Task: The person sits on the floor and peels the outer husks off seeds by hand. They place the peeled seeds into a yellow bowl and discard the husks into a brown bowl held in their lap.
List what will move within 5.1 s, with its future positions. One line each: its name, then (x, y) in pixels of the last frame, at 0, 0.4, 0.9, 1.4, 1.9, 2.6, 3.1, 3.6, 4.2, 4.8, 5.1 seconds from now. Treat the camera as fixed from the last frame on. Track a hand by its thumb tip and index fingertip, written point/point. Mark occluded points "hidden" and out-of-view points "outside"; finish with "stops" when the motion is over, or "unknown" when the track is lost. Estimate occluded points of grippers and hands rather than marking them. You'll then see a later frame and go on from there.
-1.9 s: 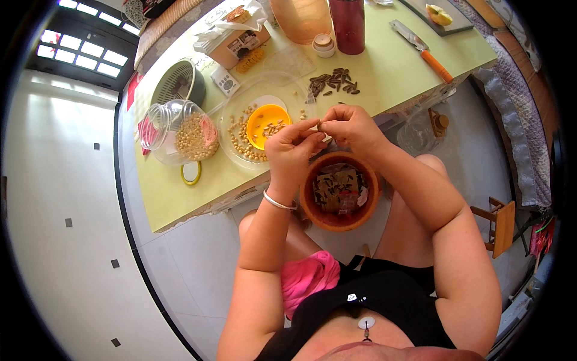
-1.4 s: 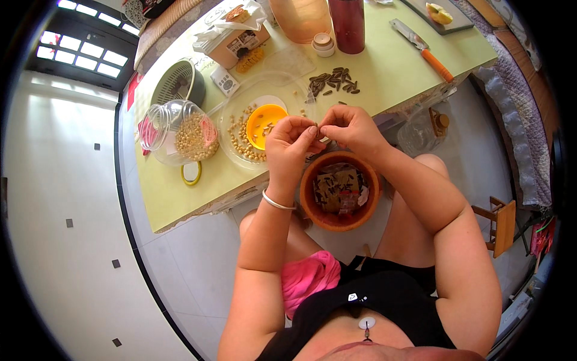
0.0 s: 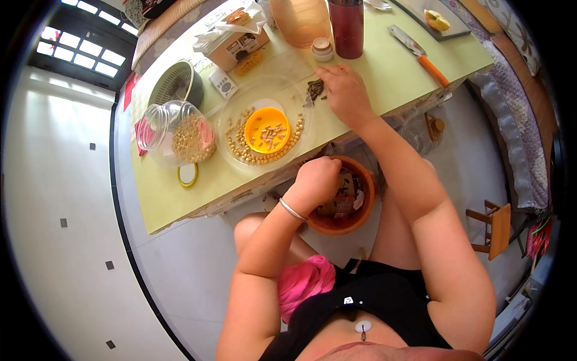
striped sunflower seed: hidden hidden (314, 95) (307, 117) (308, 126) (307, 127) (318, 117) hidden hidden hidden hidden
left hand: (336, 180)/(333, 174) (339, 173)/(334, 162) (315, 132)/(311, 120) (299, 124)/(299, 114) (309, 129)/(307, 124) (307, 133)/(302, 121) (266, 126)/(264, 121) (302, 157)/(304, 154) (310, 149)/(306, 152) (307, 131)/(303, 123) (306, 131)/(306, 123)
right hand: (323, 85)/(314, 74) (322, 89)/(316, 84) (323, 96)/(315, 85) (312, 119)/(311, 116) (311, 125)/(310, 127) (311, 125)/(312, 127) (322, 112)/(317, 111) (332, 166)/(327, 166) (331, 94)/(330, 91) (314, 119)/(312, 118) (310, 126)/(310, 129)

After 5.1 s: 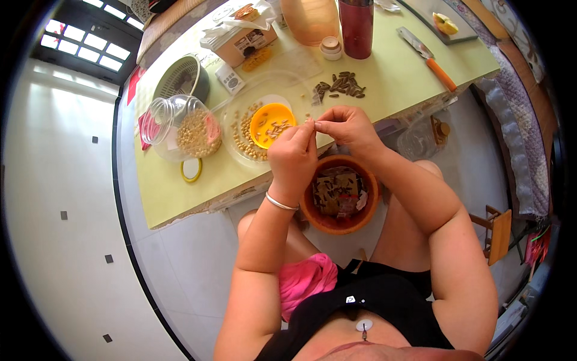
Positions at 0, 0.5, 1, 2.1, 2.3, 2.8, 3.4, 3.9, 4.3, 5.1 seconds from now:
striped sunflower seed: hidden hidden hidden hidden hidden hidden hidden (330, 92) (319, 113) (311, 124)
left hand: (314, 129)/(313, 121) (313, 128)/(311, 119) (316, 132)/(316, 124) (312, 132)/(307, 122) (312, 132)/(307, 123) (263, 126)/(260, 119) (335, 156)/(332, 151) (327, 145)/(321, 141) (315, 130)/(312, 118) (308, 127)/(306, 120)
right hand: (318, 124)/(318, 128) (317, 124)/(313, 126) (316, 128)/(315, 129) (319, 125)/(317, 126) (319, 126)/(316, 127) (332, 166)/(330, 164) (333, 90)/(325, 82) (338, 91)/(337, 88) (325, 114)/(320, 110) (317, 125)/(315, 126)

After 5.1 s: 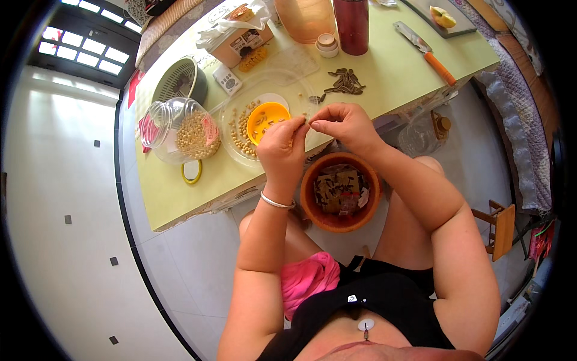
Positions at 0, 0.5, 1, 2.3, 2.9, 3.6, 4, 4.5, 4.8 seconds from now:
striped sunflower seed: hidden hidden hidden hidden (321, 98) (310, 126) (313, 125) (315, 130) (314, 131)
left hand: (305, 126)/(303, 119) (313, 131)/(311, 125) (313, 134)/(311, 123) (306, 151)/(309, 142) (325, 148)/(324, 140) (307, 128)/(307, 124) (310, 129)/(309, 120) (312, 132)/(313, 124) (311, 134)/(312, 125)
right hand: (314, 124)/(312, 124) (314, 128)/(314, 129) (315, 128)/(316, 129) (340, 164)/(337, 163) (329, 97)/(325, 93) (315, 128)/(314, 125) (314, 125)/(313, 126) (312, 129)/(315, 130) (311, 131)/(316, 133)

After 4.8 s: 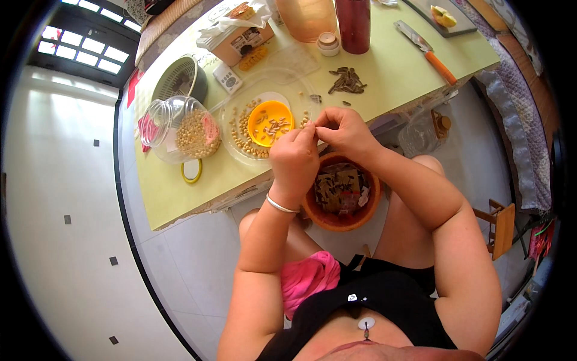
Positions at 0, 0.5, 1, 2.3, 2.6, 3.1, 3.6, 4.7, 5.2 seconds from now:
striped sunflower seed: (316, 129) (316, 129) (315, 129) (313, 128) (317, 130) (320, 168) hidden hidden hidden
left hand: (313, 132)/(313, 123) (314, 135)/(316, 124) (313, 133)/(314, 124) (310, 133)/(309, 126) (312, 134)/(312, 127) (260, 123)/(258, 117) (262, 125)/(260, 119) (335, 157)/(330, 149) (329, 150)/(327, 142)
right hand: (312, 130)/(318, 131) (313, 131)/(320, 132) (311, 129)/(317, 131) (315, 128)/(317, 130) (319, 129)/(319, 129) (328, 167)/(323, 164) (328, 166)/(331, 163) (318, 101)/(317, 90) (332, 90)/(333, 85)

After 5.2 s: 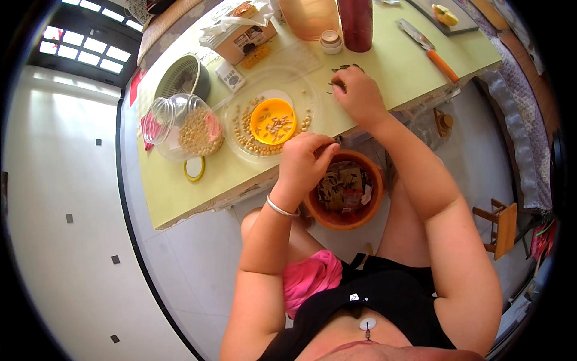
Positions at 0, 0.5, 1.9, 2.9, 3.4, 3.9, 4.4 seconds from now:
striped sunflower seed: hidden (319, 121) (319, 123) (314, 131) (320, 133) (321, 136) hidden
left hand: (333, 147)/(330, 140) (316, 128)/(314, 117) (317, 129)/(315, 122) (307, 128)/(306, 118) (315, 132)/(313, 122) (290, 122)/(289, 119) (288, 126)/(286, 120)
right hand: (335, 88)/(336, 83) (322, 123)/(323, 124) (321, 124)/(320, 126) (322, 132)/(319, 130) (323, 127)/(322, 129) (326, 131)/(323, 132) (319, 117)/(311, 132)

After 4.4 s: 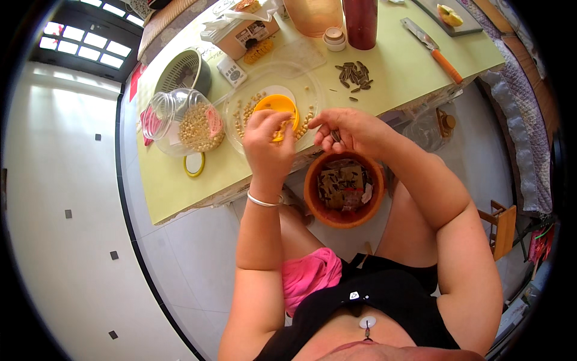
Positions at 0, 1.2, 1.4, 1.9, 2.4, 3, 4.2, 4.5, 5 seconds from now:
striped sunflower seed: (335, 135) (322, 117) (319, 116) (322, 121) (322, 123) (318, 121) hidden hidden hidden
striped sunflower seed: hidden hidden hidden hidden hidden hidden hidden (337, 82) (319, 118)
left hand: (290, 123)/(288, 116) (319, 124)/(320, 114) (318, 122)/(318, 113) (320, 127)/(321, 122) (321, 130)/(318, 117) (317, 125)/(311, 115) (328, 148)/(327, 144) (322, 133)/(321, 127) (315, 123)/(316, 115)
right hand: (322, 114)/(314, 130) (322, 119)/(321, 121) (321, 117)/(319, 120) (321, 124)/(322, 127) (325, 122)/(325, 124) (324, 120)/(323, 120) (347, 84)/(347, 82) (340, 85)/(340, 82) (321, 118)/(320, 120)

